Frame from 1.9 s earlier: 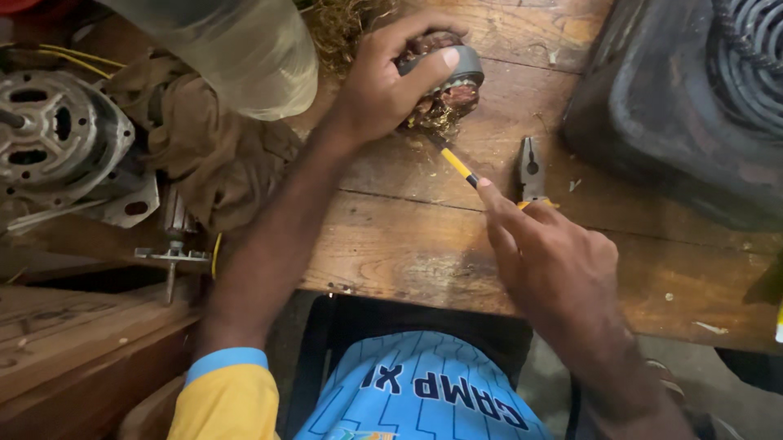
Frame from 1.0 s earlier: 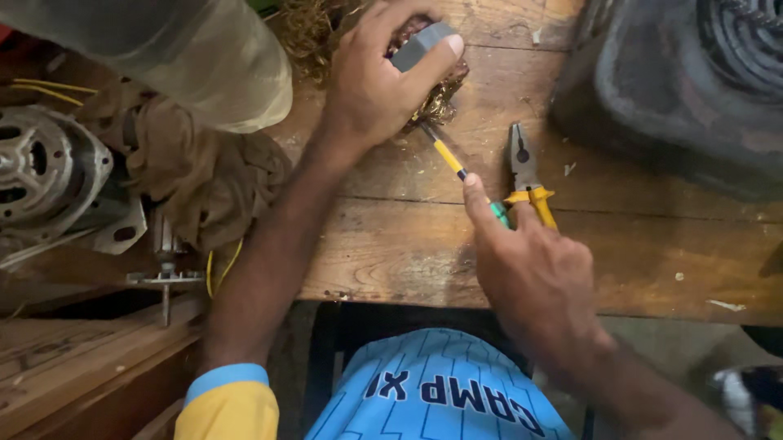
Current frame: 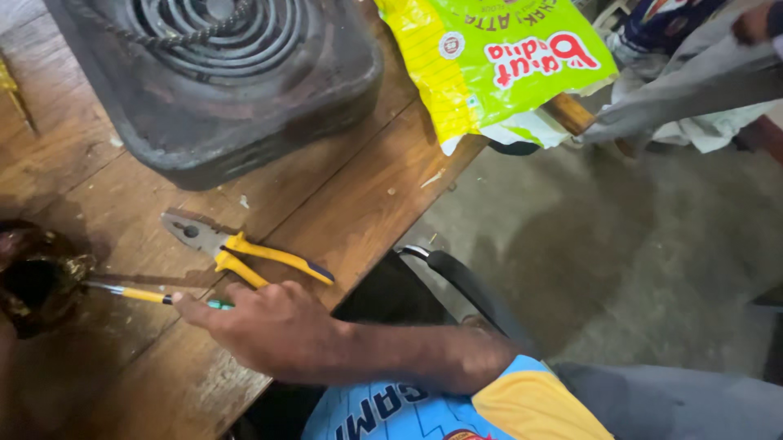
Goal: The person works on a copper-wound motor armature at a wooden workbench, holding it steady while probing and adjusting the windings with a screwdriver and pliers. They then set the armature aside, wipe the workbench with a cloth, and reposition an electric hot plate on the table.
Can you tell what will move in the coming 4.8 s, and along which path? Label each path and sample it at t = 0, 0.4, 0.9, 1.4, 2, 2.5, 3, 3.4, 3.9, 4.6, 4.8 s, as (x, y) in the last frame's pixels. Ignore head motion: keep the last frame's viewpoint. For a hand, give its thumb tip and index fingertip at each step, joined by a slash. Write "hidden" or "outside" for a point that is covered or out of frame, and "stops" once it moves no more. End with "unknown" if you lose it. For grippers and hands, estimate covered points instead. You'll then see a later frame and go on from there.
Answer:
copper-wound motor armature: (11, 254) (8, 264) (24, 228) stops
green and yellow screwdriver: (165, 298) (179, 299) (357, 191) (322, 157) (302, 185) (110, 271) (61, 331) stops
yellow-handled pliers: (239, 253) (239, 253) (239, 253) (225, 233) (133, 303) (14, 386) (33, 403) stops
electric coil hot plate: (226, 61) (226, 61) (226, 61) (226, 61) (226, 61) (226, 61) (226, 61) (226, 61) outside outside outside
right hand: (225, 323)/(174, 295) (225, 324)/(205, 286) (372, 206)/(377, 176) (373, 160)/(370, 132) (327, 216)/(327, 196) (220, 301)/(182, 289) (403, 88)/(416, 59) (505, 42)/(446, 29) (435, 131)/(461, 93) (359, 109)/(414, 16) (353, 90)/outside

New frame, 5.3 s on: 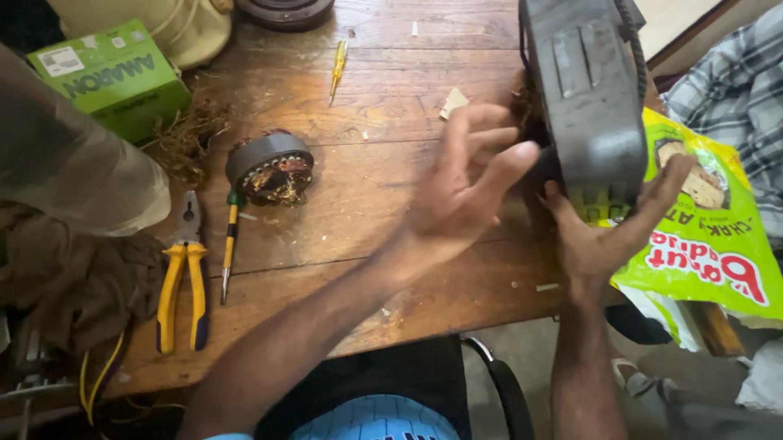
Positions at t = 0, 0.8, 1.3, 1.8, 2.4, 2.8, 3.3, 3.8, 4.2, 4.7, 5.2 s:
electric coil hot plate: (585, 98) (577, 99) (547, 120) (509, 114) (529, 103) stops
brown cloth: (80, 281) (80, 281) (80, 281) (80, 281) (80, 281) (80, 281) (113, 246) (188, 273) (249, 295) (541, 242) (495, 80)
left hand: (529, 157)/(501, 111) (357, 277)/(344, 249) (366, 287)/(351, 254) (375, 288)/(361, 256) (366, 292)/(353, 266) (345, 276)/(327, 254) (57, 243)/(18, 220) outside (163, 388)/(160, 366) (496, 280)/(515, 246) (506, 193)/(450, 118)
right hand: (551, 191)/(676, 168) (583, 166)/(603, 175) (514, 199)/(573, 161) (492, 219)/(523, 164) (493, 217)/(505, 200) (431, 270)/(441, 250) (456, 263)/(465, 239) (474, 260)/(483, 236) (591, 238)/(544, 184) (572, 250)/(585, 216) outside

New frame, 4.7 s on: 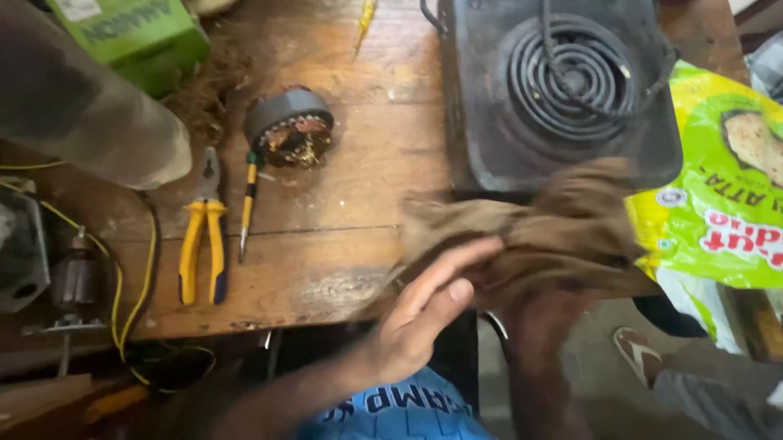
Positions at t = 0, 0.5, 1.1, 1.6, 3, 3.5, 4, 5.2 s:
brown cloth: (532, 244) (509, 56) (568, 212) (684, 183) (515, 224) (521, 220) (519, 217) (557, 240)
left hand: (460, 292)/(489, 256) (495, 193)/(440, 109) (473, 190)/(406, 117) (482, 189)/(419, 122) (621, 17)/(631, 6) unknown
right hand: (548, 267)/(573, 228) outside (569, 222)/(571, 163) (667, 162)/(705, 121) (490, 253)/(520, 225) (497, 250)/(524, 220) (492, 243)/(525, 213) (533, 254)/(581, 252)

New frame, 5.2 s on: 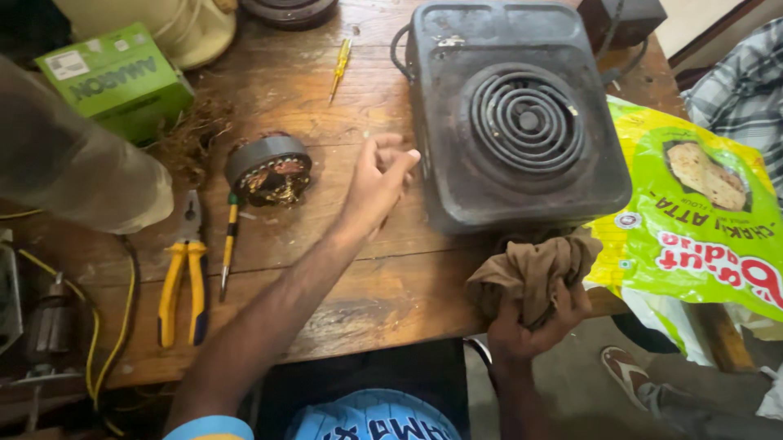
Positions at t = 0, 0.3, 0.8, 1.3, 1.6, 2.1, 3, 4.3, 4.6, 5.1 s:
brown cloth: (535, 271) (522, 271) (382, 265) (420, 271) stops
left hand: (416, 153)/(404, 138) (412, 171)/(398, 157) (374, 155)/(371, 141) (381, 164)/(371, 143) (414, 211)/(410, 182) (428, 226)/(431, 200) (429, 221)/(430, 195) (431, 219)/(433, 197) (431, 222)/(434, 196) (498, 186)/(499, 160)
right hand: (513, 286)/(557, 282) (496, 286)/(541, 277) (398, 320)/(417, 265) (507, 196)/(516, 177) (497, 177)/(508, 167) (498, 167)/(513, 171) (504, 178)/(512, 160) (504, 184)/(519, 163) (439, 267)/(452, 247) (453, 279)/(457, 270)

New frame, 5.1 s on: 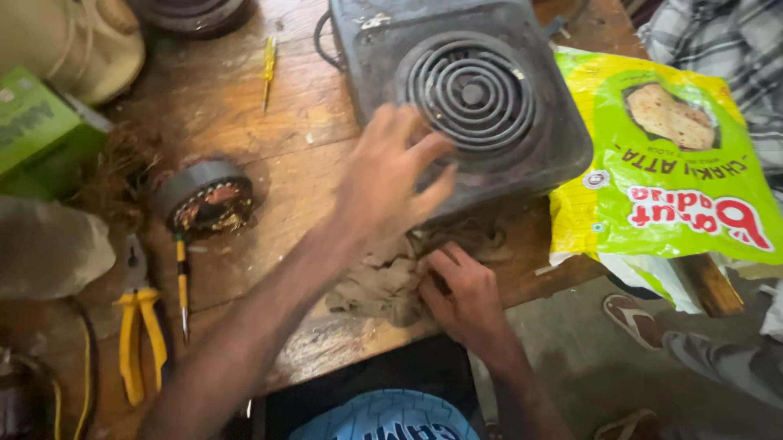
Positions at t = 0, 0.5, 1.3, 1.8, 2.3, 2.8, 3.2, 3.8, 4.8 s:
brown cloth: (382, 281) (382, 281) (382, 281) (382, 281) (330, 287) (421, 247) (346, 288) (263, 302) (172, 285)
left hand: (447, 177)/(442, 150) (468, 149)/(482, 124) (470, 155)/(459, 145) (387, 214)/(368, 187) (304, 265)/(317, 257) (253, 266)/(350, 253) (277, 303)/(343, 275) (236, 324)/(211, 305) (424, 158)/(420, 131)
right hand: (424, 277)/(425, 268) (429, 275)/(431, 266) (428, 275)/(430, 264) (427, 278)/(419, 237) (347, 329)/(353, 265) (434, 240)/(410, 220) (369, 268)/(367, 235) (294, 382)/(276, 346) (354, 309)/(350, 285)

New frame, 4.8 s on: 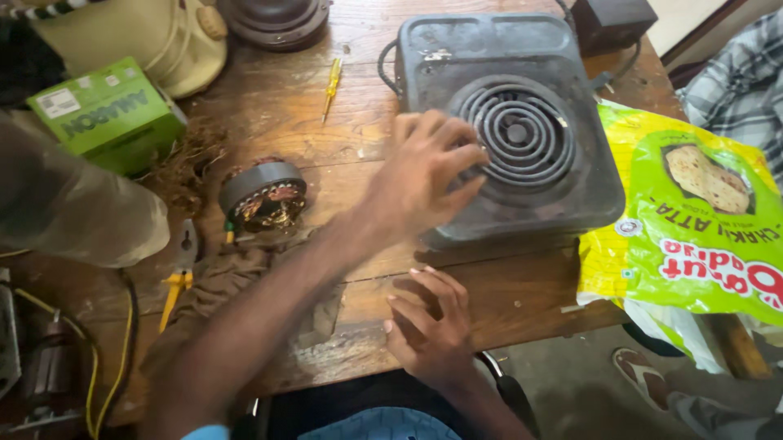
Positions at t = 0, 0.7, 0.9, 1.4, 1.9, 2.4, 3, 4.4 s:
left hand: (481, 191)/(481, 166) (491, 189)/(476, 132) (489, 190)/(476, 136) (489, 189)/(474, 131) (496, 186)/(499, 142) (507, 188)/(508, 133) (200, 205)/(166, 190) (192, 294)/(156, 259)

